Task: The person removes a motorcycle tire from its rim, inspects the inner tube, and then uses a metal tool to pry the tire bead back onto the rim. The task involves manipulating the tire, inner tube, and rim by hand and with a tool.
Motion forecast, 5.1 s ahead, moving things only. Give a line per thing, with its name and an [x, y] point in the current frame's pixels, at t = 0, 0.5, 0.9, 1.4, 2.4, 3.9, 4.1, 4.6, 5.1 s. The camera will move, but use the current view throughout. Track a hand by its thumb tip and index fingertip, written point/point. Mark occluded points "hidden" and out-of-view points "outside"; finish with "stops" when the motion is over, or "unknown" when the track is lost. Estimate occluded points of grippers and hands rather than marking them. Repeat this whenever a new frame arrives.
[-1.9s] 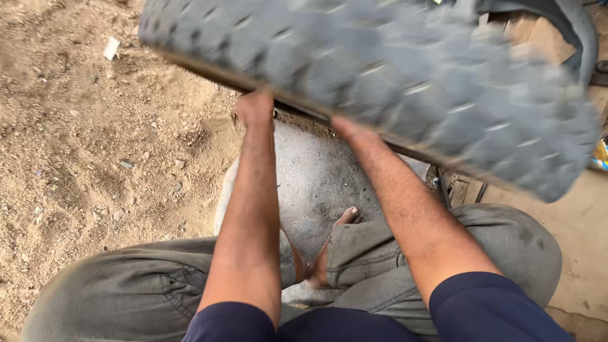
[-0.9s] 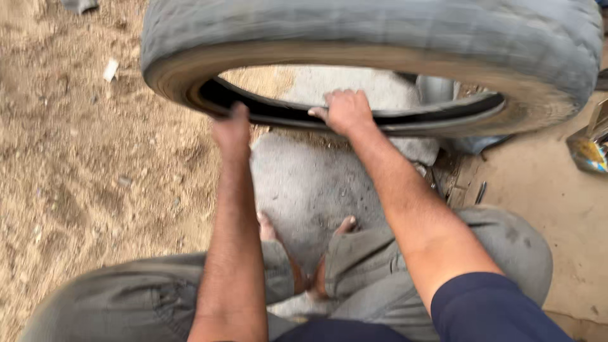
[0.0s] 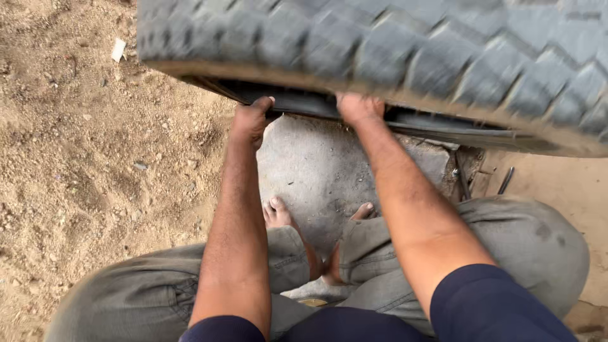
black motorcycle tire: [380, 62] [360, 75] [353, 46] [348, 48] [331, 46] [353, 90] [353, 48] [350, 67] [357, 62]
left hand: [270, 97]/[266, 91] [264, 107]/[255, 92] [235, 95]/[230, 101] [221, 93]/[205, 109] [234, 110]/[229, 112] [264, 117]/[255, 110] [259, 101]/[250, 100] [224, 91]/[216, 96] [262, 103]/[261, 103]
right hand: [323, 92]/[342, 84] [329, 87]/[348, 79] [302, 99]/[316, 81] [304, 100]/[323, 94] [305, 103]/[327, 91] [335, 79]/[355, 76] [305, 94]/[325, 86] [303, 100]/[325, 90] [320, 75]/[343, 66]

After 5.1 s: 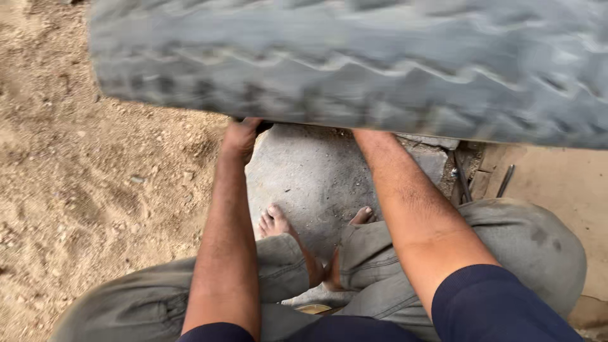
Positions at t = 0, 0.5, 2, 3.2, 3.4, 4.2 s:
black motorcycle tire: [356, 65] [363, 60] [358, 34] [353, 37] [319, 38] [343, 53]
left hand: [262, 109]/[262, 109] [261, 108]/[258, 107] [254, 109]/[247, 114] [197, 42]/[198, 25] [165, 42]/[168, 29] [270, 56]/outside
right hand: [319, 79]/[343, 69] [314, 91]/[333, 67] [277, 104]/[282, 82] [216, 139]/[202, 125] outside outside

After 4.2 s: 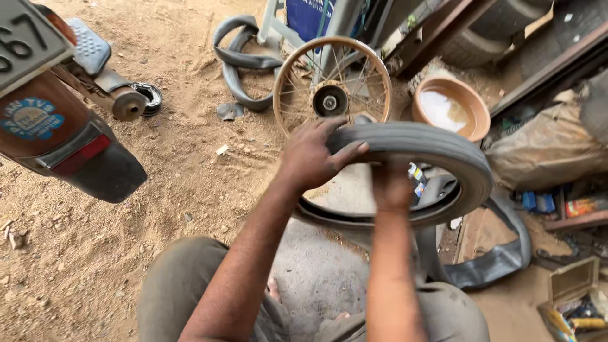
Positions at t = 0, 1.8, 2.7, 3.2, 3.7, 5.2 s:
black motorcycle tire: [389, 173] [378, 163] [379, 166] [389, 166] [373, 171] [387, 168]
left hand: [365, 151]/[349, 118] [350, 154]/[327, 122] [336, 158]/[320, 130] [351, 163]/[330, 124] [349, 166]/[323, 125] [346, 153]/[331, 119]
right hand: [406, 157]/[394, 140] [432, 159]/[427, 142] [416, 171]/[390, 139] [278, 205]/[283, 184] [448, 166]/[433, 141] [291, 175]/[290, 165]

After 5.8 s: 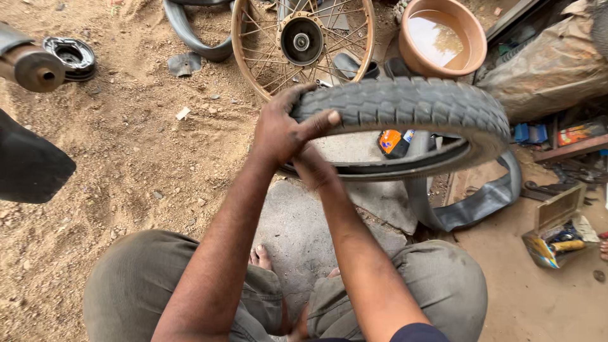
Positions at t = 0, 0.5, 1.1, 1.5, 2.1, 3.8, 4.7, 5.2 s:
black motorcycle tire: [391, 128] [385, 123] [437, 164] [457, 170] [447, 170] [350, 144] [370, 173] [360, 138]
left hand: [339, 120]/[310, 86] [319, 110]/[299, 88] [377, 114]/[351, 91] [358, 117]/[371, 72] [349, 134]/[352, 91] [285, 111]/[279, 110] [308, 152]/[293, 77] [316, 144]/[281, 97]
right hand: [300, 141]/[283, 129] [412, 121]/[376, 93] [504, 149]/[482, 115] [506, 149]/[500, 126] [497, 149]/[480, 115] [402, 123]/[376, 103] [356, 160]/[346, 117] [379, 120]/[365, 109]

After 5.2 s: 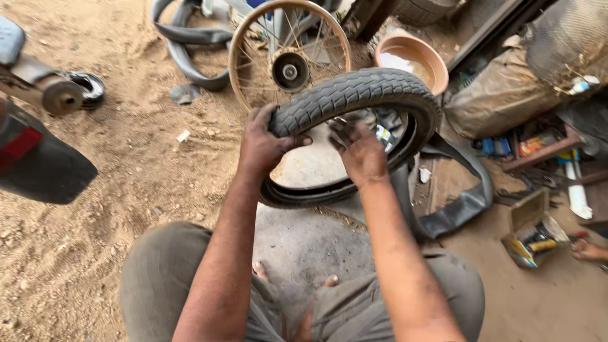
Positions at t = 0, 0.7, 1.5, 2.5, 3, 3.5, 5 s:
black motorcycle tire: [348, 138] [360, 134] [354, 136] [369, 137] [366, 134] [366, 138] [344, 133]
left hand: [310, 144]/[277, 107] [302, 121]/[280, 102] [296, 124]/[278, 104] [323, 125]/[303, 92] [313, 119]/[296, 91] [317, 128]/[302, 97] [298, 115]/[285, 90]
right hand: [363, 121]/[349, 115] [267, 193]/[267, 181] [282, 148]/[286, 130] [292, 133]/[281, 122] [308, 118]/[296, 106] [265, 187]/[264, 177] [437, 127]/[399, 92]

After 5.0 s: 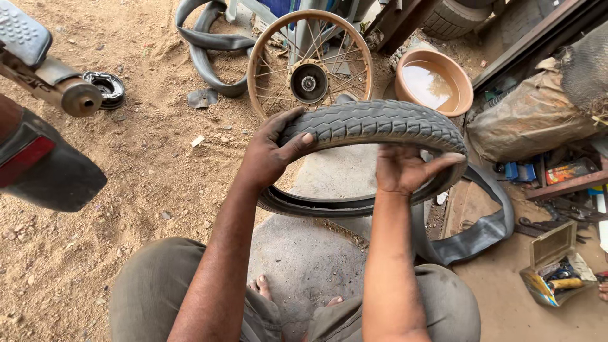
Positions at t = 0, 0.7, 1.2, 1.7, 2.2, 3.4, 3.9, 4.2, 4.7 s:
black motorcycle tire: [361, 157] [362, 156] [357, 151] [350, 156] [331, 154] [355, 157] [347, 145] [337, 152] [336, 161]
left hand: [313, 137]/[303, 109] [315, 130]/[295, 103] [337, 147]/[307, 107] [328, 141]/[302, 106] [231, 111]/[231, 119] [242, 129]/[256, 129] [226, 126]/[241, 137] [223, 123]/[231, 136] [208, 136]/[206, 147]
right hand: [462, 158]/[423, 117] [390, 140]/[377, 117] [270, 171]/[260, 159] [320, 149]/[308, 143] [439, 192]/[417, 210] [487, 168]/[453, 153] [468, 164]/[444, 161] [464, 157]/[440, 161] [467, 160]/[446, 165]

